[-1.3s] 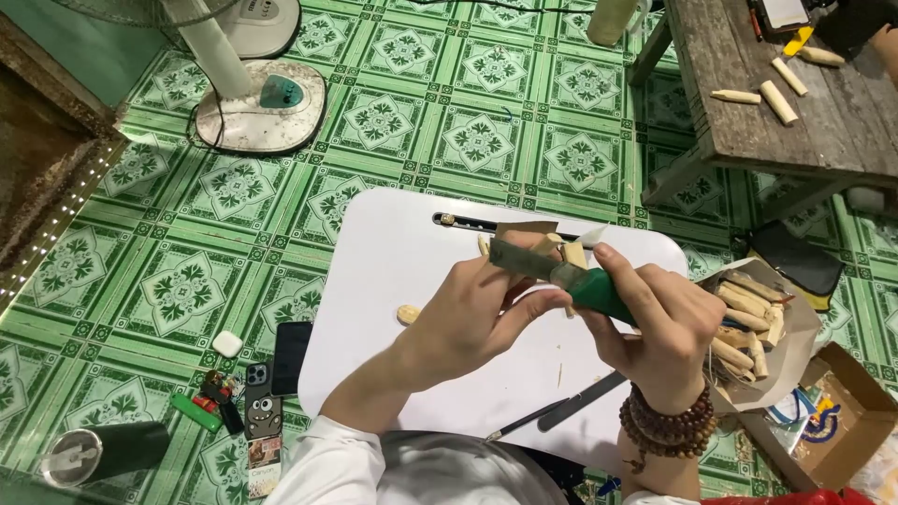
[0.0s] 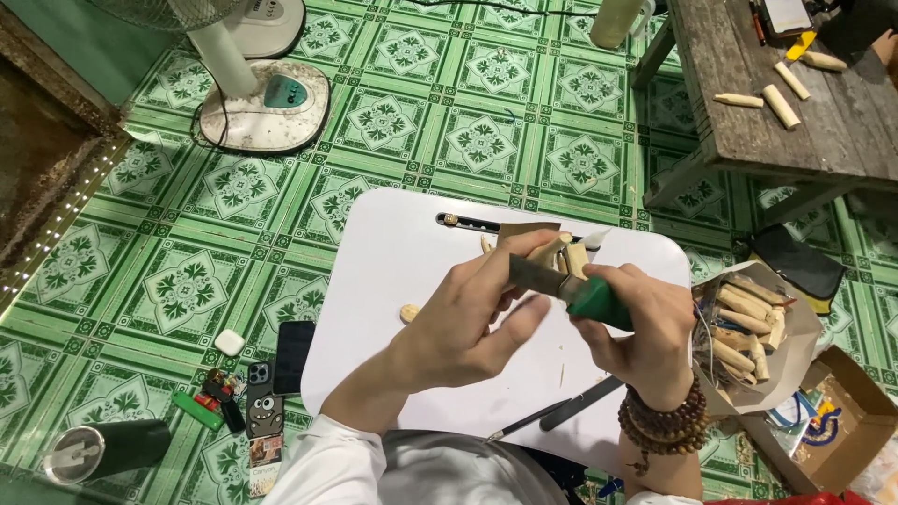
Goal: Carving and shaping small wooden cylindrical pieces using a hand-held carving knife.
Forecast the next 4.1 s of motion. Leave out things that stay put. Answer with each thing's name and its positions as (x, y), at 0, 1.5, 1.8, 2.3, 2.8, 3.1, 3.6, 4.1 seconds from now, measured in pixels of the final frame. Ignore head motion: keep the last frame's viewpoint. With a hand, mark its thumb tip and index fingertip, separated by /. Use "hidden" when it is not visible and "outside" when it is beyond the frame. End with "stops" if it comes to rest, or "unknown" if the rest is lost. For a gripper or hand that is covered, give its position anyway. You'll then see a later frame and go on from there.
left hand: (543, 303)/(557, 242) (558, 308)/(570, 254) (553, 305)/(562, 248) (553, 290)/(547, 267) (556, 291)/(539, 283) (546, 291)/(532, 277) (553, 289)/(542, 267) (558, 292)/(553, 261)
right hand: (579, 316)/(589, 273) (558, 311)/(594, 288) (561, 315)/(599, 288) (561, 309)/(598, 283) (550, 300)/(592, 284) (553, 311)/(593, 286) (547, 300)/(594, 284) (545, 296)/(591, 288)

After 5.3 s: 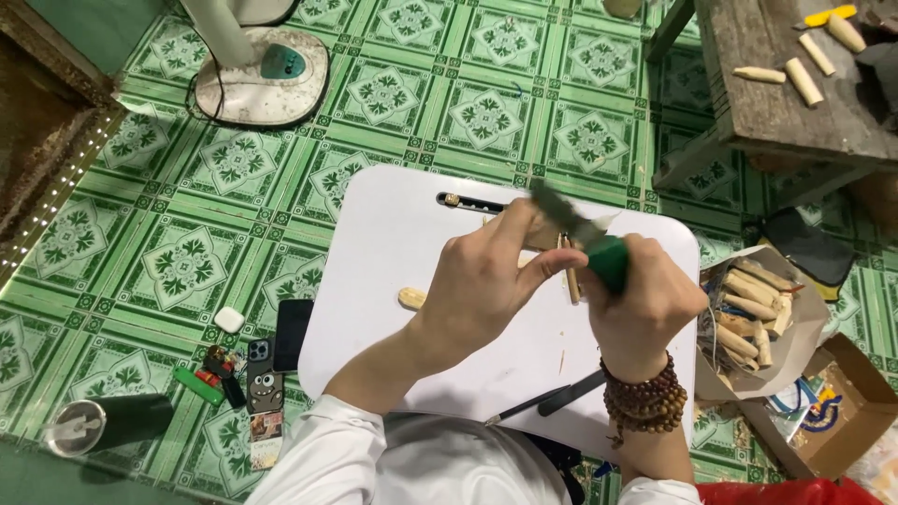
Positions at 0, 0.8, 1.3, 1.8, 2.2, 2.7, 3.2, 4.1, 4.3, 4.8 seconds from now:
green-handled carving knife: (591, 238) (598, 272) (577, 277) (580, 282) (575, 270) (585, 279) (587, 272) (647, 261) (607, 277) (583, 284)
pale tapered wooden stick: (536, 233) (542, 252) (560, 250) (565, 260) (562, 245) (576, 254) (575, 252) (558, 255) (554, 257) (573, 256)
left hand: (577, 263)/(541, 236) (544, 272)/(567, 237) (595, 318)/(562, 257) (595, 317)/(578, 256) (590, 306)/(547, 267) (598, 313)/(574, 257) (596, 309)/(588, 248) (566, 272)/(574, 242) (570, 277)/(582, 242) (593, 319)/(589, 264)
right hand: (579, 268)/(619, 244) (581, 279)/(608, 264) (573, 295)/(602, 273) (588, 270)/(610, 282) (576, 293)/(606, 279) (591, 275)/(611, 285) (594, 278)/(609, 277) (630, 251)/(641, 289) (599, 273)/(613, 280) (580, 297)/(603, 293)

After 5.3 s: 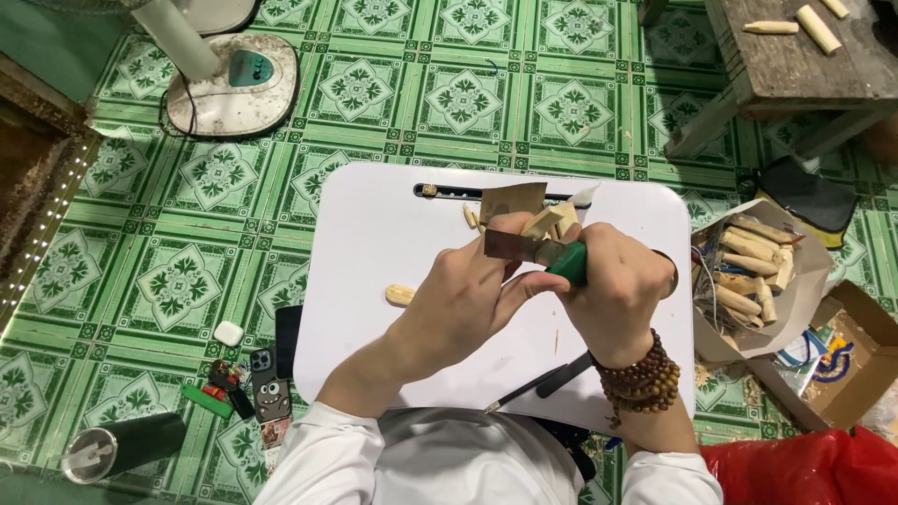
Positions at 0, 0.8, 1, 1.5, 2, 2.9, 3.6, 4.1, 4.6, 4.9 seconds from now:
green-handled carving knife: (553, 254) (551, 250) (551, 248) (554, 234) (629, 215) (637, 214) (639, 232) (671, 219) (673, 221) (648, 232)
pale tapered wooden stick: (536, 230) (538, 227) (535, 227) (535, 218) (519, 224) (509, 229) (535, 253) (543, 235) (539, 240) (534, 258)
left hand: (558, 286)/(544, 232) (572, 292)/(557, 219) (570, 285)/(561, 227) (570, 271)/(544, 226) (572, 271)/(530, 235) (500, 233)/(530, 225) (531, 248)/(545, 245) (493, 234)/(513, 213) (496, 236)/(503, 207) (544, 265)/(547, 238)
right hand: (532, 287)/(584, 255) (563, 242)/(580, 261) (566, 237)/(584, 257) (565, 227)/(586, 245) (607, 200)/(627, 235) (616, 239)/(600, 210) (568, 248)/(565, 245) (606, 223)/(591, 222) (603, 227)/(589, 222) (575, 239)/(565, 235)

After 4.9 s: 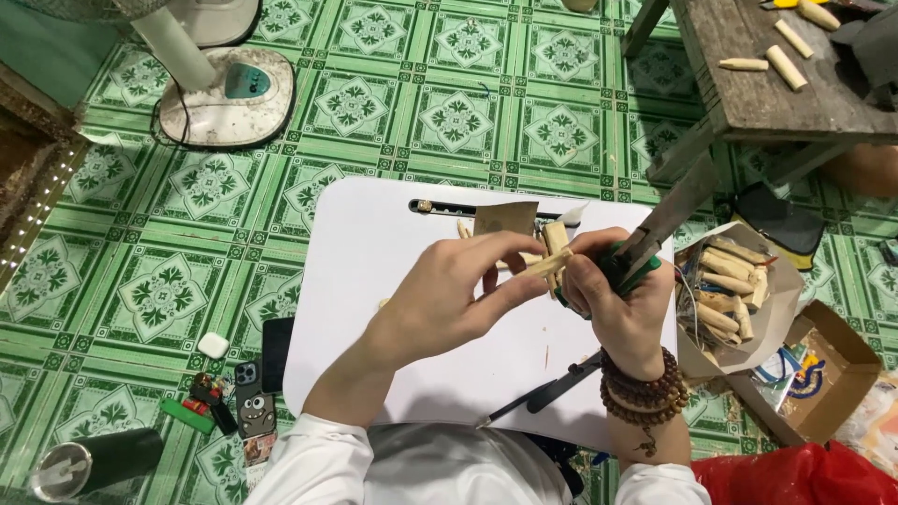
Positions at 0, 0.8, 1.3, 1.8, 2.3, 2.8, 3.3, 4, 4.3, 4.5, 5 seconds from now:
green-handled carving knife: (641, 248) (619, 235) (571, 253) (542, 263) (548, 255) (557, 245) (623, 240) (538, 265) (543, 258) (547, 252) (656, 224)
pale tapered wooden stick: (535, 271) (513, 219) (510, 217) (520, 224) (528, 219) (508, 233) (495, 231) (514, 235) (516, 233) (511, 237) (491, 243)
left hand: (545, 277)/(547, 252) (498, 226)/(530, 217) (492, 224)/(529, 210) (505, 258)/(535, 205) (531, 251)/(535, 199) (538, 247)/(518, 236) (499, 245)/(504, 229) (535, 272)/(541, 223) (536, 268)/(529, 229) (536, 256)/(523, 242) (531, 263)/(494, 264)
right hand: (572, 254)/(563, 250) (601, 260)/(602, 201) (566, 287)/(558, 229) (529, 283)/(549, 244) (534, 271)/(561, 232) (542, 249)/(583, 220) (600, 267)/(631, 224) (528, 277)/(545, 233) (532, 274)/(552, 227) (538, 268)/(562, 223) (624, 241)/(670, 206)

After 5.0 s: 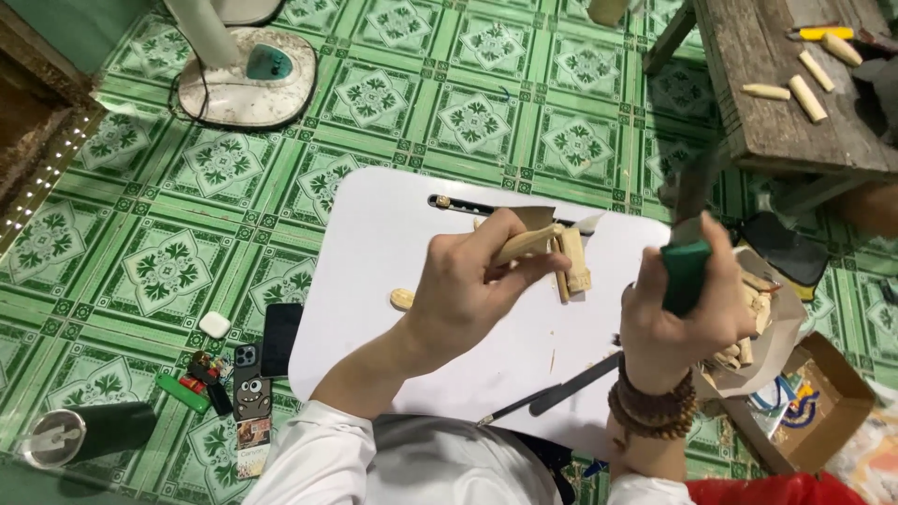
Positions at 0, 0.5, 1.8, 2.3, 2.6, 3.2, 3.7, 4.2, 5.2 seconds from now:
green-handled carving knife: (686, 240) (599, 264) (577, 264) (594, 263) (560, 278) (565, 270) (586, 271) (647, 259) (572, 277)
pale tapered wooden stick: (523, 244) (530, 249) (544, 237) (529, 248) (540, 240) (539, 243) (523, 252) (526, 242) (542, 243)
left hand: (562, 267)/(523, 265) (547, 262)/(549, 241) (570, 279)/(560, 251) (580, 305)/(541, 272) (569, 299)/(574, 265) (569, 286)/(561, 270) (579, 285)/(519, 276) (539, 262)/(533, 246) (561, 290)/(559, 239)
right hand: (654, 253)/(701, 223) (590, 288)/(607, 248) (574, 288)/(605, 250) (593, 294)/(602, 256) (563, 304)/(578, 278) (568, 288)/(596, 266) (580, 289)/(615, 260) (627, 285)/(646, 257) (571, 300)/(590, 254)

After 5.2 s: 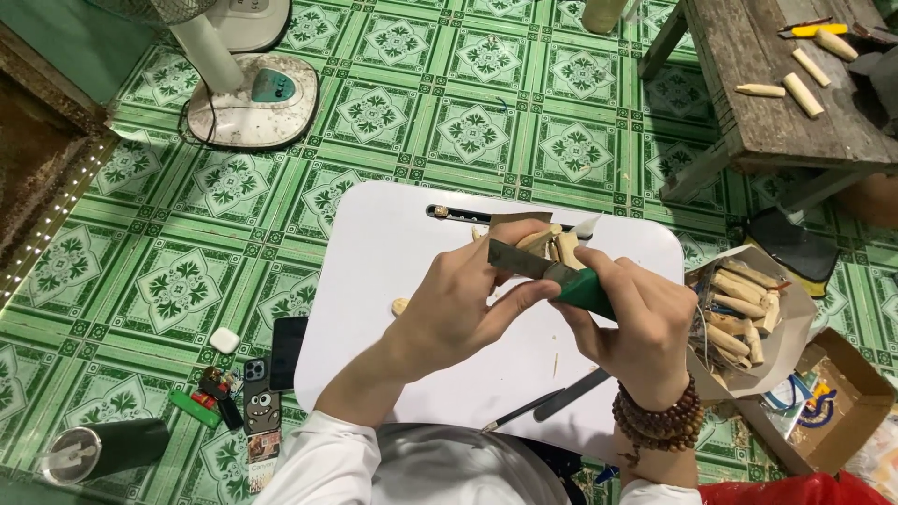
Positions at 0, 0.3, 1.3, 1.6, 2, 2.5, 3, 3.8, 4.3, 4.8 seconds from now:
green-handled carving knife: (563, 276) (569, 272) (564, 279) (561, 281) (564, 275) (591, 268) (646, 284) (676, 290) (724, 288) (560, 276)
pale tapered wooden stick: (530, 244) (535, 245) (537, 242) (541, 245) (541, 246) (522, 254) (532, 254) (557, 285) (545, 276) (535, 249)
left hand: (550, 289)/(546, 240) (554, 280)/(540, 240) (541, 279)/(564, 238) (558, 296)/(562, 240) (560, 280)/(547, 253) (565, 271)/(515, 274) (549, 273)/(561, 257) (561, 293)/(571, 287) (542, 295)/(556, 275) (532, 284)/(551, 256)
right hand: (562, 299)/(580, 254) (566, 294)/(589, 247) (550, 296)/(570, 260) (553, 301)/(568, 262) (557, 298)/(580, 252) (576, 295)/(616, 251) (592, 281)/(612, 255) (604, 270)/(592, 272) (656, 264)/(644, 273) (548, 302)/(565, 249)

